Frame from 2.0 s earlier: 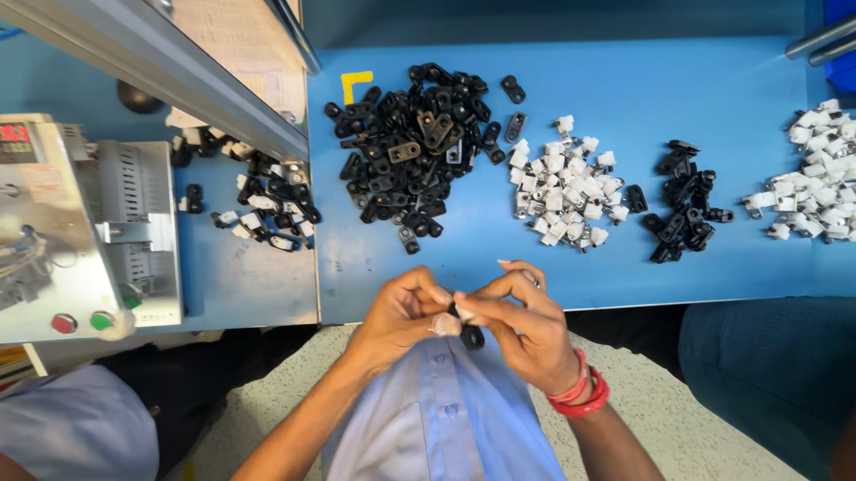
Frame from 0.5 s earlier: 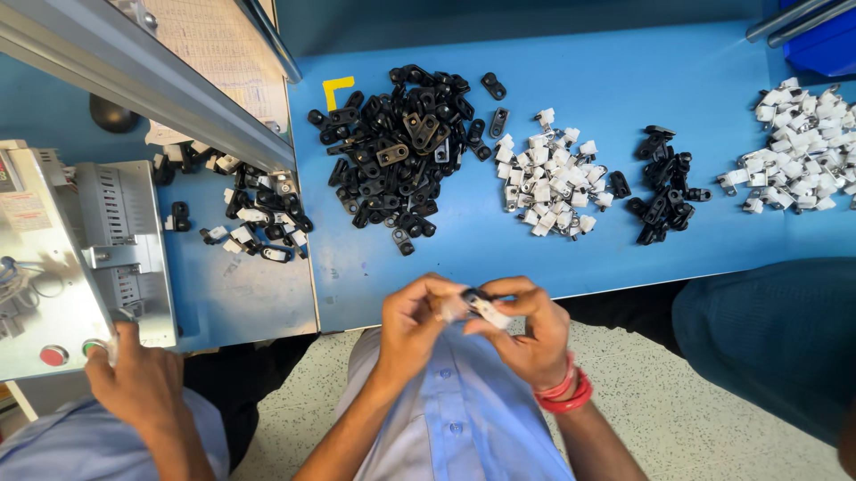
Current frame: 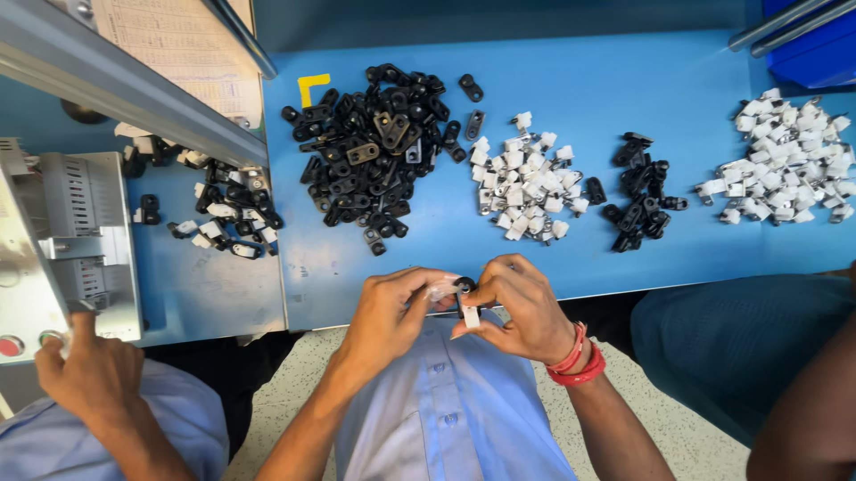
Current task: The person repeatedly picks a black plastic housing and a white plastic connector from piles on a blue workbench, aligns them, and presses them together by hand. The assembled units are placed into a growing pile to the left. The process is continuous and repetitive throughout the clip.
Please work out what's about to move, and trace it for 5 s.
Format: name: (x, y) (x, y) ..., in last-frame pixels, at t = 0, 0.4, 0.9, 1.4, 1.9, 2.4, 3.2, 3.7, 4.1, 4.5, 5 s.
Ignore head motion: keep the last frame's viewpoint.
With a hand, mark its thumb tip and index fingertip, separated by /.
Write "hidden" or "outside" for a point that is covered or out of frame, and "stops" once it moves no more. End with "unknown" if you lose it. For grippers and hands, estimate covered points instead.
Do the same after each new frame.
black plastic housing: (463, 290) (471, 287) (419, 297) (374, 284) (336, 254) hidden hidden hidden hidden hidden hidden
white plastic connector: (469, 315) (479, 311) (422, 317) (394, 279) (348, 254) hidden hidden hidden hidden hidden hidden
black plastic housing: (374, 242) (374, 242) (374, 242) (374, 242) (374, 242) (369, 266) (443, 316) (407, 339) (421, 290) (438, 290) (449, 286)
white plastic connector: hidden hidden hidden hidden (499, 240) (442, 246) (459, 302) (421, 327) (432, 291) (440, 300) (459, 293)
left hand: (432, 288)/(449, 277) (454, 299)/(462, 279) (401, 283)/(403, 287) (373, 288)/(381, 270) (341, 258)/(335, 239) (369, 257)/(366, 258) (431, 302)/(438, 295) (400, 322)/(395, 311) (410, 309)/(407, 299) (403, 308)/(408, 278) (414, 296)/(426, 289)
right hand: (455, 336)/(476, 299) (467, 340)/(487, 296) (410, 335)/(423, 304) (449, 295)/(452, 255) (496, 236)/(507, 228) (435, 252)/(438, 235) (467, 303)/(448, 291) (424, 330)/(405, 313) (435, 298)/(423, 270) (469, 319)/(471, 291) (449, 297)/(473, 277)

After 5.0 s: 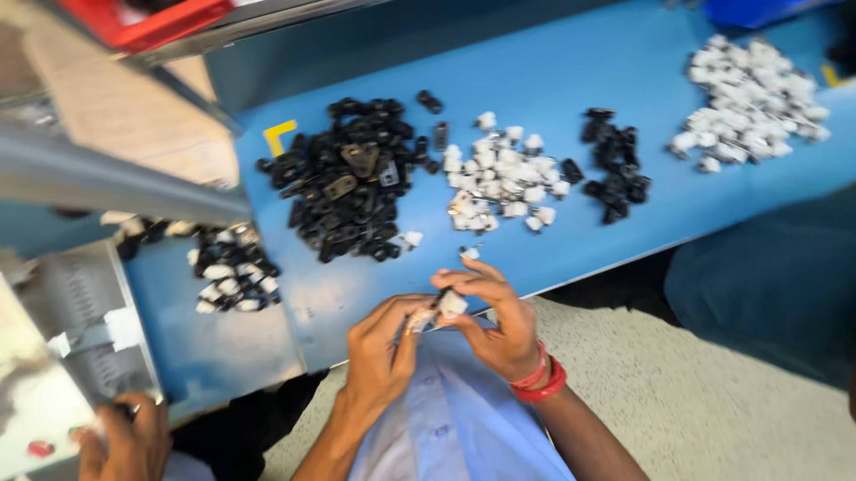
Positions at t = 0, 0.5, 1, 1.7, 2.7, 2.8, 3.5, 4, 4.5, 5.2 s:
black plastic housing: (440, 301) (450, 299) (449, 318) (434, 314) hidden hidden hidden hidden hidden hidden
white plastic connector: (452, 305) (473, 302) (462, 339) (442, 334) hidden hidden hidden hidden hidden hidden
black plastic housing: (388, 250) (388, 250) (388, 250) (388, 250) (388, 250) (378, 256) (411, 310) (428, 302) (410, 335) (414, 305)
white plastic connector: (412, 239) (412, 239) (412, 239) (412, 239) (405, 245) (406, 250) (461, 262) (433, 287) (424, 317) (427, 301)
left hand: (411, 318)/(421, 309) (422, 310)/(437, 308) (433, 316)/(440, 308) (414, 327)/(418, 307) (364, 282)/(368, 258) (380, 273)/(385, 254) (411, 323)/(403, 297) (417, 311)/(412, 297) (405, 326)/(415, 313) (410, 320)/(401, 310)
right hand: (442, 311)/(459, 287) (456, 305)/(475, 292) (458, 355)/(459, 325) (425, 353)/(446, 319) (418, 256)/(406, 243) (413, 256)/(407, 244) (469, 263)/(462, 255) (437, 291)/(431, 275) (429, 315)/(415, 309) (429, 312)/(418, 285)

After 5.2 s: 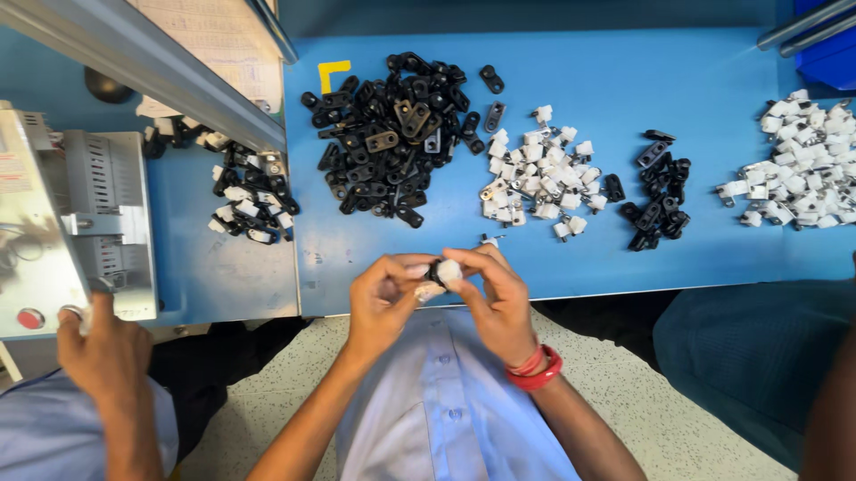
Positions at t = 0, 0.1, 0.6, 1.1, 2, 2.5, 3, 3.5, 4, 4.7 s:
black plastic housing: (436, 273) (440, 281) (450, 278) (472, 271) (451, 291) (479, 284) (464, 261) (446, 266) (458, 271) (392, 276)
white plastic connector: (449, 273) (453, 285) (458, 285) (492, 283) (454, 317) (481, 311) (477, 281) (463, 266) (469, 287) (408, 270)
left hand: (427, 286)/(421, 274) (428, 289)/(427, 268) (419, 297)/(433, 283) (456, 279)/(462, 275) (437, 288)/(444, 288) (462, 290)/(472, 272) (446, 278)/(455, 249) (434, 280)/(444, 254) (459, 299)/(450, 251) (389, 295)/(385, 263)
right hand: (449, 284)/(446, 254) (453, 293)/(453, 265) (449, 298)/(471, 278) (483, 284)/(496, 266) (436, 343)/(463, 303) (466, 335)/(493, 296) (460, 297)/(477, 262) (467, 305)/(476, 225) (470, 298)/(479, 272) (443, 289)/(436, 250)

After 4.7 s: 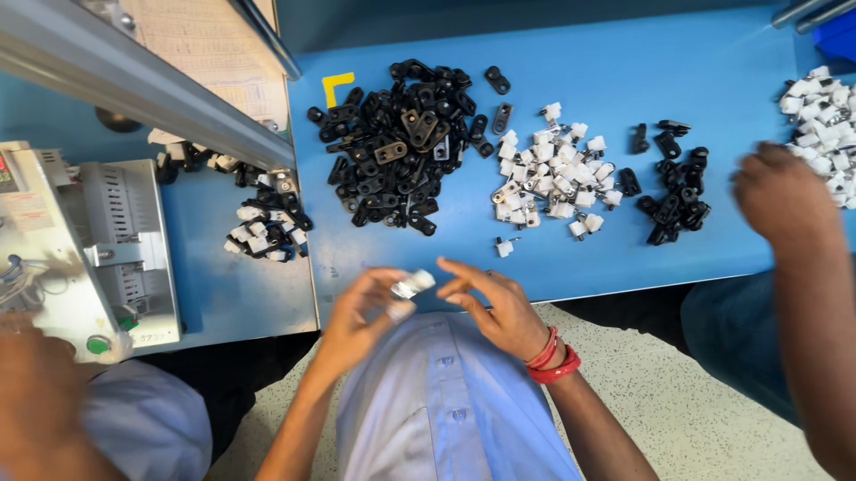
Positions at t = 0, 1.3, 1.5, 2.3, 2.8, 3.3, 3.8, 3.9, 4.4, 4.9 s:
black plastic housing: (423, 224) (426, 229) (465, 255) (470, 304) (465, 287) (504, 290) (474, 304) (475, 302) (496, 320) (502, 316)
white plastic connector: (504, 247) (475, 245) (480, 253) (468, 292) (475, 288) (512, 297) (496, 313) (496, 313) (505, 341) (509, 338)
left hand: (403, 306)/(397, 275) (430, 241)/(437, 226) (453, 257)/(457, 241) (453, 304)/(446, 295) (450, 292)/(457, 274) (468, 314)/(479, 296) (444, 312)/(454, 308) (445, 311)/(455, 306) (468, 316)/(478, 306) (480, 324)/(490, 308)
right hand: (456, 298)/(447, 260) (476, 251)/(478, 236) (481, 259)/(481, 243) (481, 298)/(464, 277) (474, 297)/(484, 275) (498, 308)/(526, 288) (473, 317)/(503, 303) (474, 313)/(500, 299) (489, 364)/(508, 325) (487, 367)/(515, 320)

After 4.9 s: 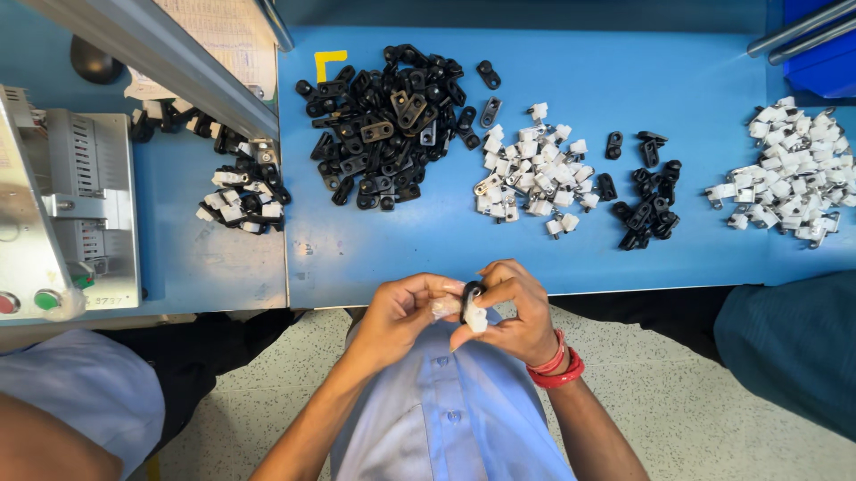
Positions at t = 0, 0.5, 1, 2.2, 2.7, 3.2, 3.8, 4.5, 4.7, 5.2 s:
black plastic housing: (471, 295) (437, 297) (282, 207) hidden hidden hidden hidden hidden hidden hidden
white plastic connector: (476, 318) (437, 320) (298, 200) hidden hidden hidden hidden hidden hidden hidden
black plastic housing: hidden hidden hidden (438, 244) (474, 242) (468, 283) (452, 270) (469, 257) (478, 263) (479, 260)
white plastic connector: hidden hidden hidden (451, 247) (491, 243) (481, 274) (459, 261) (481, 258) (494, 265) (501, 269)
left hand: (450, 306)/(461, 292) (416, 310)/(427, 286) (288, 232)/(273, 200) (427, 234)/(435, 236) (465, 253)/(466, 228) (457, 285)/(459, 265) (444, 279)/(436, 259) (449, 263)/(456, 257) (443, 277)/(459, 260) (455, 257)/(470, 256)
right hand: (452, 347)/(483, 301) (408, 343)/(443, 304) (484, 264)/(506, 227) (432, 257)/(452, 246) (472, 253)/(491, 238) (483, 282)/(480, 261) (466, 267)/(454, 239) (467, 271)/(491, 256) (477, 265)/(508, 258) (479, 269)/(504, 256)

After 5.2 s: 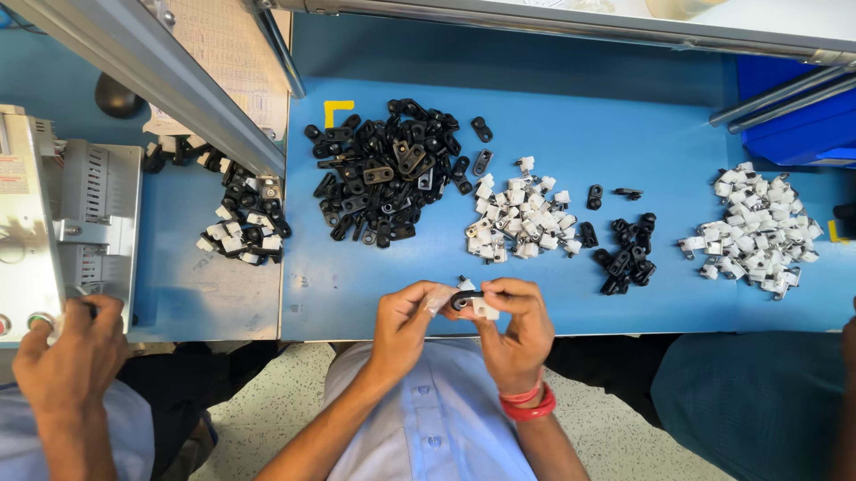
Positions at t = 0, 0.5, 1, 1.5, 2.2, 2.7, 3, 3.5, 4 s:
white plastic connector: (486, 309) (460, 328) (454, 326) (464, 319) hidden hidden hidden hidden hidden
black plastic housing: hidden hidden hidden hidden hidden (386, 240) (443, 284) (418, 324) (454, 343)
white plastic connector: (465, 285) (465, 285) (465, 285) (465, 285) (465, 285) (438, 289) (459, 285) (447, 325) (452, 325)
left hand: (442, 295)/(457, 295) (442, 299)/(451, 298) (444, 321)/(452, 301) (443, 310)/(456, 293) (259, 234)/(237, 203) (376, 255)/(388, 231) (436, 300)/(443, 264) (414, 305)/(436, 321) (436, 331)/(427, 317)
right hand: (464, 308)/(489, 296) (445, 347)/(460, 316) (431, 343)/(461, 311) (444, 338)/(473, 307) (450, 290)/(472, 266) (433, 300)/(437, 278) (456, 296)/(458, 275) (448, 327)/(444, 312) (461, 329)/(447, 312)

